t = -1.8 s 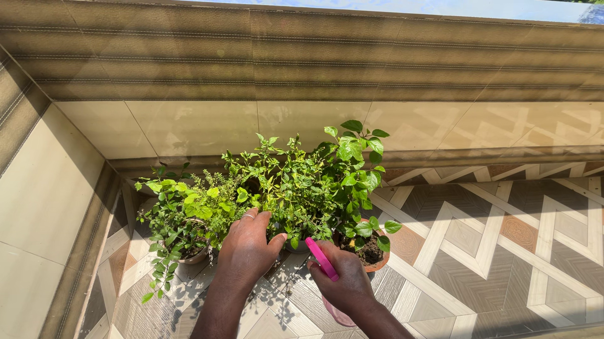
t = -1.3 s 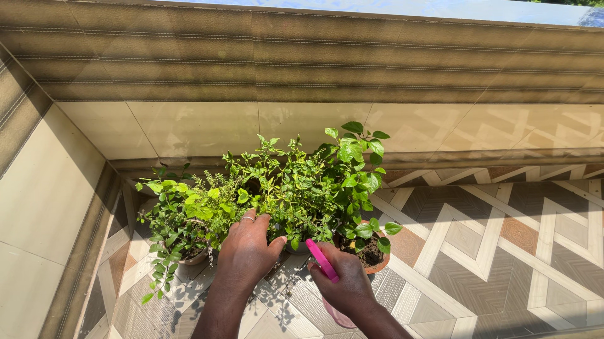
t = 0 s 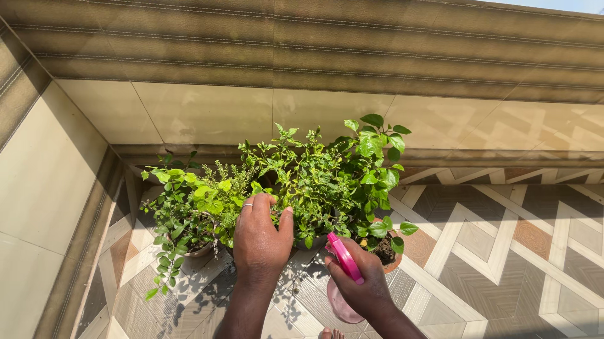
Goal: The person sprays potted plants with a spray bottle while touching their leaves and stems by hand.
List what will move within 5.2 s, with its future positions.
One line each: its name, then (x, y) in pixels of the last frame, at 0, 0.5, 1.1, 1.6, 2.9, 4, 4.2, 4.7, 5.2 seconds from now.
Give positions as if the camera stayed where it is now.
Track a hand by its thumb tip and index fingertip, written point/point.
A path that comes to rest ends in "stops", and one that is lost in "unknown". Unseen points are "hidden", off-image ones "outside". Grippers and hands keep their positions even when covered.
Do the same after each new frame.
pink spray bottle: (348, 271) (346, 255) (342, 256) (340, 257) (347, 250) stops
left hand: (289, 211)/(272, 202) (287, 225)/(267, 204) (291, 213)/(264, 186) (295, 219)/(267, 192) (293, 216)/(266, 196) (292, 217)/(266, 198) (292, 218)/(266, 197) (292, 218)/(268, 198) (288, 218)/(277, 204)
right hand: (328, 264)/(331, 245) (328, 246)/(332, 227) (324, 249)/(328, 231) (322, 248)/(323, 226) (328, 240)/(330, 223) stops

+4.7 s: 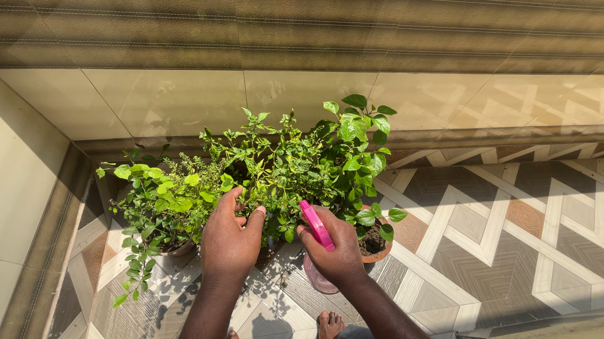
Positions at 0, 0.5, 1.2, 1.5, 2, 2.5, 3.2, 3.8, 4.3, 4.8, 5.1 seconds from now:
left hand: (263, 211)/(237, 190) (259, 211)/(247, 197) (258, 215)/(254, 207) (258, 216)/(252, 210) (258, 216)/(250, 209) (256, 216)/(249, 208) (246, 217)/(234, 198) (249, 218)/(226, 197) (250, 215)/(233, 195) (255, 219)/(238, 196) (262, 216)/(239, 191)
right hand: (300, 231)/(304, 212) (301, 231)/(304, 211) (303, 231)/(306, 215) (308, 235)/(308, 227) (303, 233)/(306, 217) (298, 238)/(300, 219) (294, 242)/(298, 218) (299, 244)/(301, 218) (293, 245)/(297, 221) (292, 245)/(295, 226) (295, 244)/(298, 227)

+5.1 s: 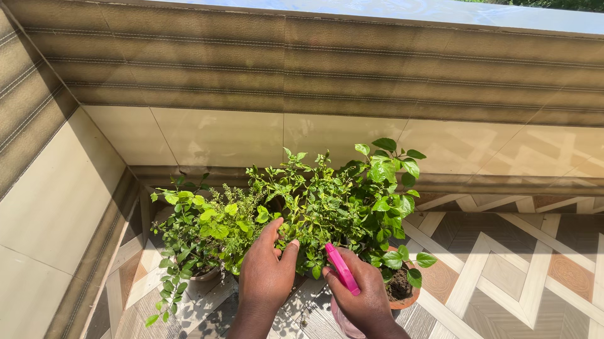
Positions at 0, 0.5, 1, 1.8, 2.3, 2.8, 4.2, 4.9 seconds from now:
pink spray bottle: (347, 282) (349, 281) (351, 277) (355, 277) (355, 275) (358, 275) (366, 269) (358, 275)
left hand: (296, 243)/(276, 218) (302, 248)/(286, 223) (304, 249)/(292, 234) (305, 244)/(277, 219) (306, 245)/(283, 227) stops
right hand: (325, 273)/(328, 257) (329, 271)/(333, 251) (331, 267)/(334, 250) (334, 263)/(337, 249) (336, 264)/(338, 253) (338, 262)/(342, 248) (351, 261)/(344, 243) (342, 268)/(340, 247)

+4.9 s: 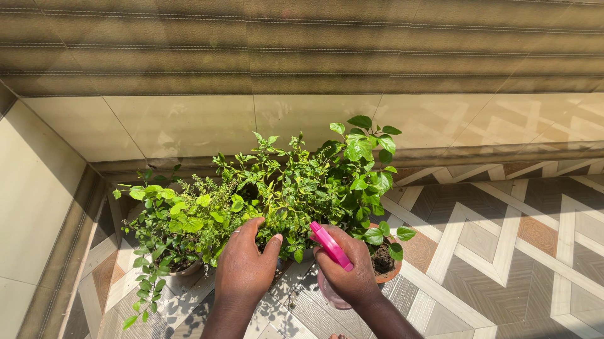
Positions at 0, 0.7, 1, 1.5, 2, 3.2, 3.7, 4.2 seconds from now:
pink spray bottle: (335, 258) (323, 263) (326, 262) (333, 257) (342, 251) (333, 251) (325, 258) (314, 269)
left hand: (279, 236)/(256, 219) (276, 237)/(258, 217) (275, 235)/(259, 220) (278, 237)/(245, 217) (285, 240)/(274, 219) (202, 246)/(179, 215) (182, 238)/(147, 217) (195, 234)/(186, 220)
right hand: (319, 252)/(315, 232) (309, 263)/(303, 244) (310, 261)/(305, 239) (318, 252)/(315, 231) (325, 240)/(329, 223) (317, 244)/(319, 224) (308, 253)/(309, 230) (299, 269)/(293, 247)

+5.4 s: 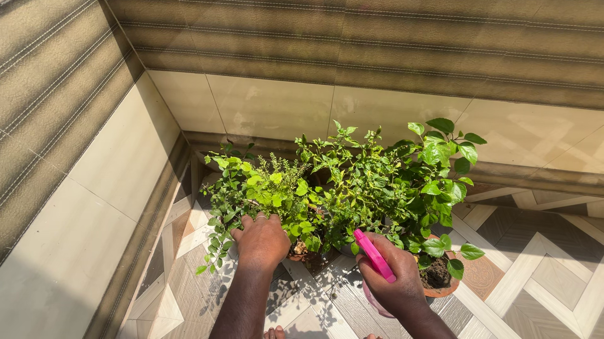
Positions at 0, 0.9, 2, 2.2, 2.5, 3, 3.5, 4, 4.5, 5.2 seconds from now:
pink spray bottle: (377, 266) (375, 268) (382, 268) (383, 267) (383, 267) (382, 266) (380, 267) (381, 268) (381, 268) (352, 289)
left hand: (279, 237)/(271, 224) (291, 226)/(280, 220) (302, 245)/(313, 226) (299, 252)/(319, 235) (293, 247)/(303, 242) (293, 245)/(297, 240) (307, 230)/(314, 215) (314, 238)/(318, 235) (316, 239)/(319, 236) (311, 255)/(318, 244)
right hand: (363, 263)/(360, 241) (359, 265)/(357, 242) (366, 264)/(364, 243) (367, 264)/(365, 243) (365, 263)/(364, 242) (365, 262)/(363, 242) (365, 262)/(362, 241) (366, 263)/(363, 240) (365, 264)/(363, 241) (342, 289)/(335, 270)

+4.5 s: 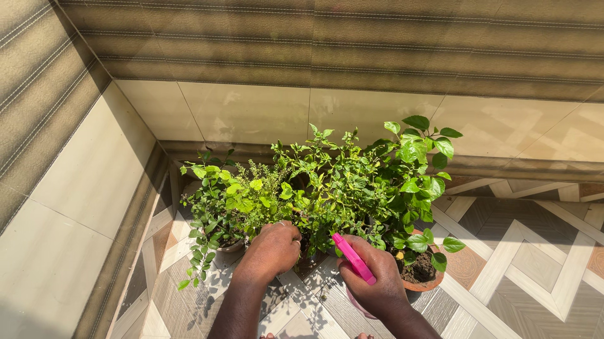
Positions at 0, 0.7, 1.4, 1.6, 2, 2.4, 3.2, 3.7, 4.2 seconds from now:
pink spray bottle: (359, 267) (332, 291) (334, 282) (335, 280) (338, 273) (342, 268) (351, 262) (353, 258) (353, 277)
left hand: (294, 243)/(297, 240) (290, 259)/(297, 248) (282, 249)/(279, 247) (282, 243)/(278, 242) (285, 235)/(281, 232) (292, 231)/(283, 228) (305, 223)/(295, 214) (307, 222)/(295, 215) (312, 233)/(299, 221)
right hand: (342, 265)/(339, 242) (322, 292)/(314, 273) (322, 283)/(315, 263) (322, 281)/(315, 259) (327, 274)/(322, 248) (332, 270)/(329, 245) (339, 259)/(337, 234) (341, 255)/(340, 232) (342, 275)/(341, 249)

